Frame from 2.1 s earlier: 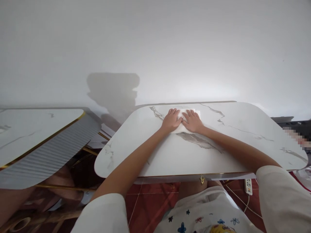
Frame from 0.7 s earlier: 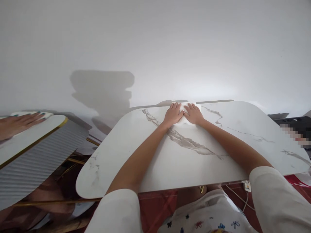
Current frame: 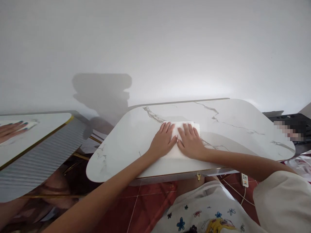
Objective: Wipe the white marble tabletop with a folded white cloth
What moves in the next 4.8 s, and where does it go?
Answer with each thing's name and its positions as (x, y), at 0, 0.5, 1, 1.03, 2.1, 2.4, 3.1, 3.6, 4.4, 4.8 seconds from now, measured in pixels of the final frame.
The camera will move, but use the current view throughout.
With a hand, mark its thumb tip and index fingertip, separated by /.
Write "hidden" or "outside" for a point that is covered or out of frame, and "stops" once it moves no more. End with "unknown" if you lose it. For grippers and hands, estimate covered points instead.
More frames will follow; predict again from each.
folded white cloth: (181, 138) (185, 153) (186, 126) (187, 125) (188, 106) (190, 108) (190, 128) (190, 144) (198, 135) (194, 120)
left hand: (175, 136)/(175, 125) (182, 148)/(182, 134) (183, 123)/(182, 115) (183, 121)/(183, 114) (185, 104)/(184, 101) (187, 107)/(187, 101) (186, 126)/(185, 117) (186, 141)/(184, 129) (194, 132)/(193, 122) (191, 117)/(191, 110)
right hand: (177, 140)/(177, 128) (185, 154)/(183, 139) (185, 125)/(184, 118) (185, 124)/(184, 117) (187, 105)/(186, 101) (189, 108)/(189, 103) (189, 129)/(188, 119) (188, 146)/(188, 132) (196, 137)/(194, 126) (193, 120)/(192, 112)

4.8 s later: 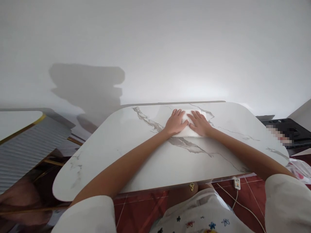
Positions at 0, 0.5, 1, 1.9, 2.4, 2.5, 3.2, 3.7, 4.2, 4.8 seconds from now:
folded white cloth: (190, 124) (185, 108) (191, 107) (194, 123) (196, 145) (197, 151) (208, 137) (198, 114) (194, 108) (201, 109)
left hand: (186, 121)/(186, 112) (182, 106)/(183, 102) (189, 104)/(188, 102) (191, 120)/(190, 111) (193, 142)/(192, 130) (194, 147)/(192, 134) (206, 134)/(206, 125) (197, 111)/(197, 106) (193, 104)/(193, 102) (200, 107)/(200, 103)
right hand: (188, 124)/(187, 115) (183, 107)/(186, 99) (191, 102)/(191, 101) (195, 119)/(196, 111) (196, 141)/(196, 129) (197, 146)/(196, 132) (208, 133)/(209, 122) (199, 110)/(199, 105) (196, 104)/(195, 100) (202, 106)/(201, 101)

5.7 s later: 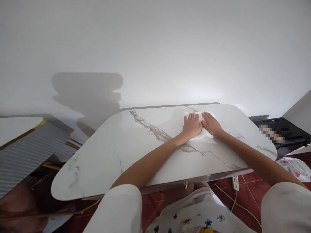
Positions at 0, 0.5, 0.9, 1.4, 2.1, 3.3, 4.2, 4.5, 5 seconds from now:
folded white cloth: (201, 125) (203, 136) (205, 146) (212, 142) (202, 119) (204, 114) (212, 140) (215, 147) (221, 141)
left hand: (199, 122)/(198, 116) (200, 133)/(201, 125) (203, 144)/(201, 132) (210, 140)/(208, 129) (201, 116)/(201, 111) (204, 111)/(203, 107) (210, 137)/(209, 127) (214, 144)/(213, 132) (220, 139)/(218, 130)
right hand: (201, 121)/(201, 114) (204, 132)/(204, 123) (206, 142)/(205, 130) (212, 138)/(210, 127) (202, 115)/(202, 110) (205, 110)/(204, 105) (213, 135)/(212, 125) (217, 143)/(216, 131) (222, 137)/(221, 127)

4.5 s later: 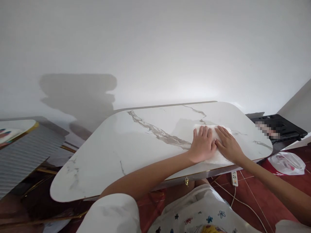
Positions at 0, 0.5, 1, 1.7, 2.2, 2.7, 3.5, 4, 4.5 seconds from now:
folded white cloth: (214, 144) (219, 138) (211, 122) (201, 109) (205, 108) (210, 116) (221, 138) (227, 142) (228, 130)
left hand: (212, 141)/(211, 130) (218, 136)/(216, 127) (210, 119)/(209, 114) (201, 106)/(200, 103) (206, 105)/(204, 102) (211, 112)/(209, 108) (221, 136)/(219, 125) (227, 139)/(224, 128) (229, 128)/(226, 120)
right hand: (215, 139)/(214, 128) (220, 134)/(219, 125) (212, 118)/(210, 111) (202, 106)/(201, 101) (207, 105)/(206, 101) (212, 112)/(211, 107) (223, 134)/(222, 125) (229, 136)/(227, 127) (230, 125)/(228, 119)

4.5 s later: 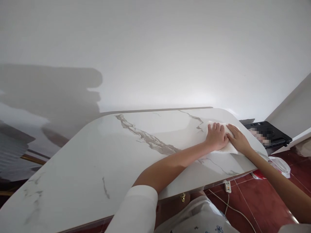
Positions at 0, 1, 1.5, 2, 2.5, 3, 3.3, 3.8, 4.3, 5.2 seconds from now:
folded white cloth: (225, 137) (208, 114) (204, 114) (186, 116) (146, 121) (89, 138) (69, 169) (147, 182) (231, 152) (200, 113)
left hand: (226, 136)/(223, 127) (210, 112)/(209, 109) (205, 111)/(205, 108) (185, 113)/(186, 109) (144, 118)/(147, 112) (86, 136)/(94, 126) (59, 167)/(73, 147) (145, 176)/(144, 160) (234, 150)/(230, 138) (200, 111)/(200, 107)
right hand: (227, 133)/(225, 126) (212, 111)/(210, 107) (207, 111)/(206, 107) (188, 112)/(188, 108) (148, 115)/(150, 112) (88, 132)/(97, 126) (63, 162)/(79, 146) (149, 174)/(150, 154) (233, 147)/(229, 135) (202, 110)/(201, 106)

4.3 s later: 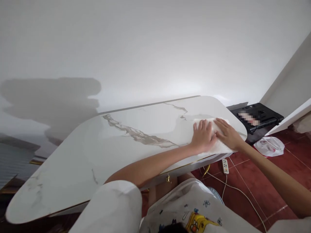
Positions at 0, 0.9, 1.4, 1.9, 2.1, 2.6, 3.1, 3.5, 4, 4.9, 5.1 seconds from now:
folded white cloth: (214, 136) (186, 103) (133, 120) (107, 127) (103, 131) (99, 123) (71, 151) (53, 181) (80, 179) (107, 122) (109, 120)
left hand: (215, 134)/(212, 123) (186, 101)/(186, 97) (127, 119)/(130, 112) (93, 128)/(101, 119) (90, 127)/(100, 119) (93, 117)/(100, 112) (63, 146)/(69, 135) (41, 177)/(52, 158) (72, 171)/(81, 155) (100, 118)/(106, 112) (104, 115)/(109, 110)
right hand: (215, 131)/(213, 120) (188, 99)/(188, 96) unknown

